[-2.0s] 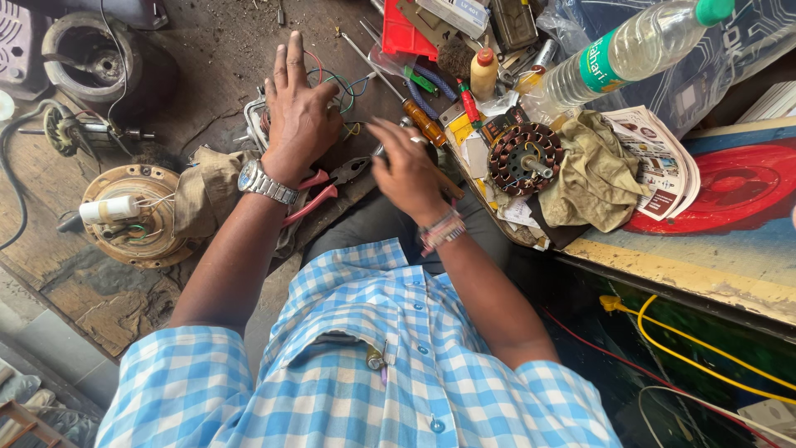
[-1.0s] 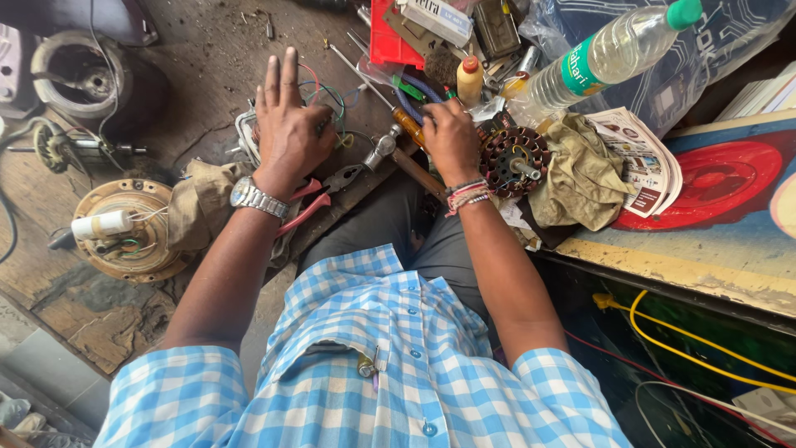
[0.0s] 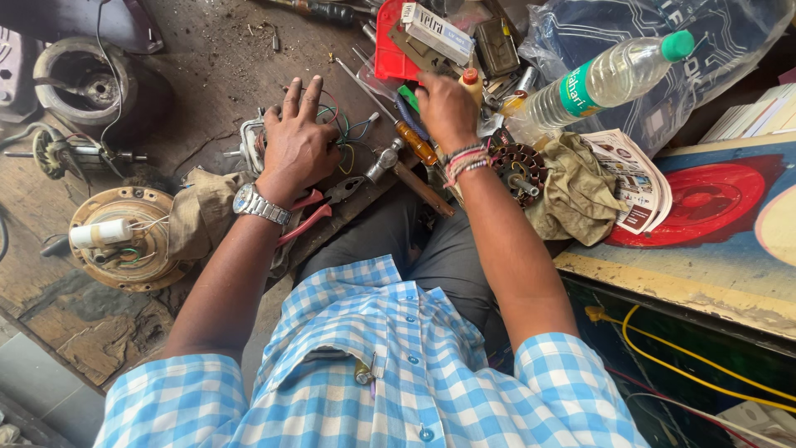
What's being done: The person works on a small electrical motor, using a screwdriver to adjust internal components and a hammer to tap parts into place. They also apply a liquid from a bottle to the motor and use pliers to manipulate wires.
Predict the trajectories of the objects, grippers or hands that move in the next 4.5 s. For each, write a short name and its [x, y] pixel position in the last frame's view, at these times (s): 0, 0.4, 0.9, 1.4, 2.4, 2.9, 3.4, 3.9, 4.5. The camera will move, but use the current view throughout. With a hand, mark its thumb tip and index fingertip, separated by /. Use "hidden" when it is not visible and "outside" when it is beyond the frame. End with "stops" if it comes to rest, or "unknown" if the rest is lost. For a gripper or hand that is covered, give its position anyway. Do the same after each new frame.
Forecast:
black-handled screwdriver: [308, 7] [308, 7] [308, 7] [308, 7] [386, 54] [424, 139] [420, 135] [414, 136] [413, 134]
right hand: [411, 86]/[415, 71] [433, 145]/[437, 138] [417, 157]/[420, 132] [404, 124]/[410, 118] [397, 61]/[404, 37] [442, 134]/[473, 115] [439, 129]/[464, 113] [435, 128]/[458, 114] [432, 126]/[453, 110]

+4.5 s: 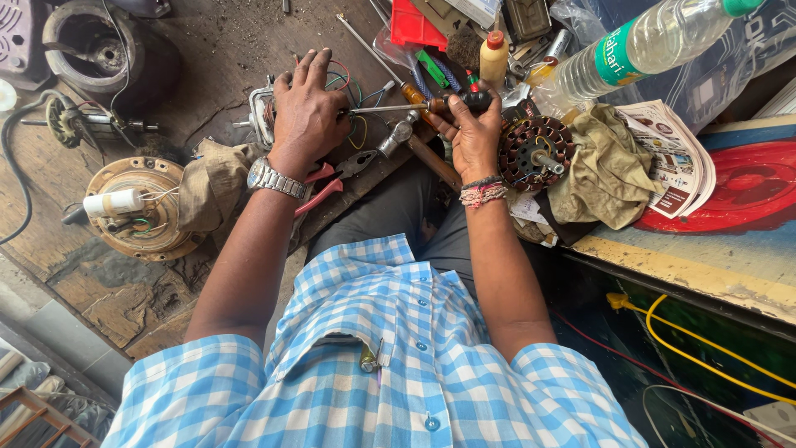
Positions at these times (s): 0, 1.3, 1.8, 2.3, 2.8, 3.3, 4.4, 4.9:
black-handled screwdriver: [432, 106] [432, 106] [431, 106] [431, 103] [432, 103] [432, 102] [451, 94] [401, 85]
left hand: [341, 123]/[343, 109] [342, 126]/[344, 110] [341, 124]/[344, 110] [343, 125]/[345, 108] [342, 127]/[346, 111] [346, 125]/[345, 110] [343, 123]/[345, 106] [321, 116]/[322, 111]
right hand: [453, 97]/[476, 80] [454, 99]/[478, 81] [453, 101]/[476, 79] [463, 93]/[478, 71] [462, 92]/[480, 70] [469, 83]/[481, 68] [475, 102]/[500, 88] [435, 119]/[434, 101]

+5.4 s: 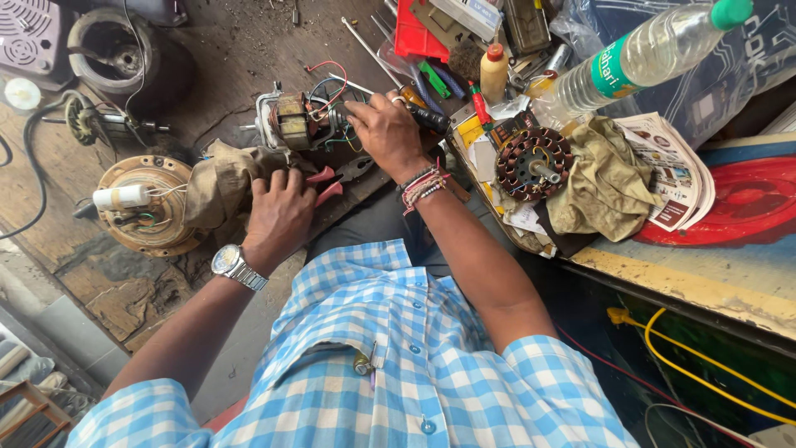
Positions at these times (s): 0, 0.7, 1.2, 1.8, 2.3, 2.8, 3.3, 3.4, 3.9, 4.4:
black-handled screwdriver: [398, 103] [398, 103] [398, 103] [398, 103] [398, 103] [398, 103] [398, 103] [398, 103] [414, 99] [414, 91]
red-handled pliers: [333, 182] [337, 195] [357, 188] [361, 176] [358, 171] [359, 164] [361, 162] [361, 162] [358, 162] [340, 157]
left hand: [305, 209]/[304, 198] [320, 235]/[320, 228] [338, 242]/[355, 202] [366, 235]/[368, 217] [377, 221]/[375, 208] [381, 209]/[379, 202] [388, 210]/[383, 201] [387, 208]/[382, 200] [382, 210]/[380, 193] [362, 207]/[360, 193]
right hand: [350, 120]/[348, 104] [382, 145]/[357, 134] [367, 148]/[364, 138] [371, 143]/[369, 134] [365, 140]/[363, 128] [362, 140]/[362, 129] [365, 141]/[361, 130] [364, 141]/[360, 129] [420, 114]/[424, 91] [434, 114]/[439, 89]

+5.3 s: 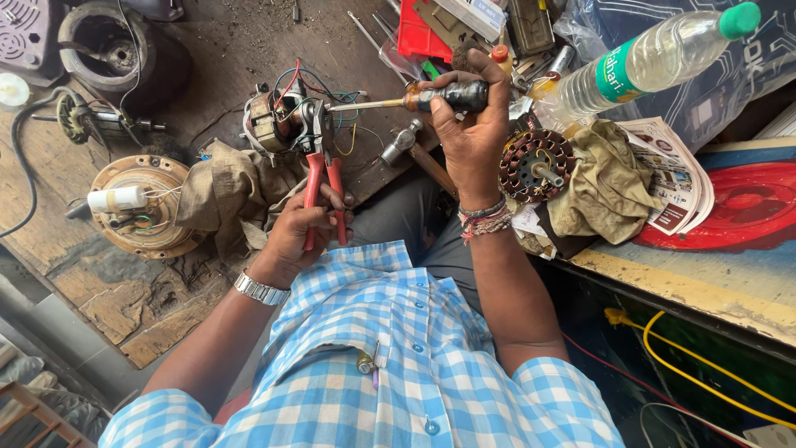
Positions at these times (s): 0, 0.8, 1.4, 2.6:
black-handled screwdriver: [410, 101] [410, 95] [402, 87] [409, 98]
right hand: [435, 100]/[470, 54] [436, 107]/[457, 97] [418, 93]/[430, 42] [428, 90]/[470, 52]

